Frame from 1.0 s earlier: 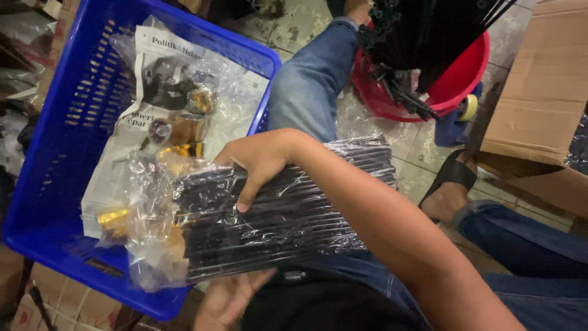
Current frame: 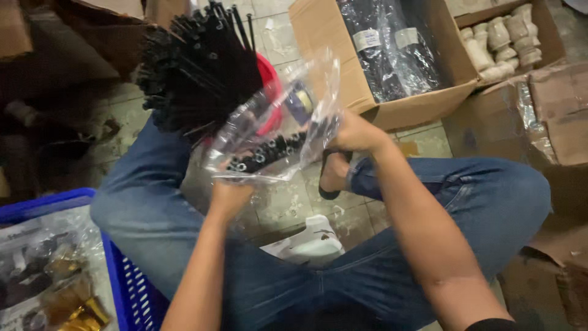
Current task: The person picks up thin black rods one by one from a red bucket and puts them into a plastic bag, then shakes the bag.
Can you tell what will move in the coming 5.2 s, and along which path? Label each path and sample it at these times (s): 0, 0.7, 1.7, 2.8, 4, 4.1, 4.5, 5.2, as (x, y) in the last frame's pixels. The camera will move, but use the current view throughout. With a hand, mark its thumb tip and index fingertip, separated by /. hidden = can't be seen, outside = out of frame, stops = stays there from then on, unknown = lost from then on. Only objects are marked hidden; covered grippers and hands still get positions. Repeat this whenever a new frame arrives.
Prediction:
clear plastic bag of black rods: (271, 143) (317, 158) (311, 183) (289, 157) (291, 146) (285, 153) (281, 172) (291, 152)
left hand: (256, 179)/(243, 162) (278, 181)/(282, 163) (283, 172)/(290, 153) (271, 175)/(280, 147) (275, 166)/(273, 155) (280, 177)/(271, 156) (276, 181)/(271, 156) (279, 156)/(272, 159)
right hand: (314, 150)/(302, 129) (345, 146)/(327, 132) (247, 102)/(252, 101) (319, 174)/(317, 165) (314, 152)/(308, 127) (303, 162)/(294, 129) (301, 171)/(286, 144) (322, 154)/(311, 137)

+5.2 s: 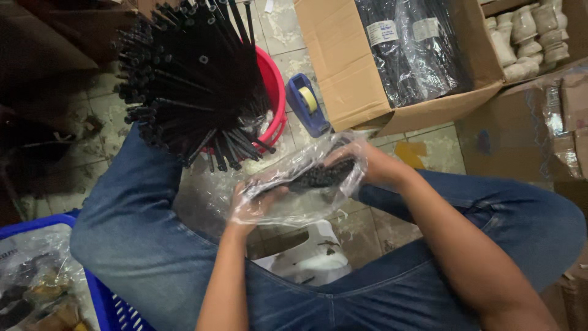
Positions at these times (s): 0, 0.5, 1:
clear plastic bag of black rods: (303, 179) (290, 191) (295, 185)
left hand: (290, 186)/(282, 188) (293, 190)/(282, 169) (273, 188)/(264, 173)
right hand: (337, 180)/(325, 161) (314, 201)/(299, 169) (320, 187)/(312, 164)

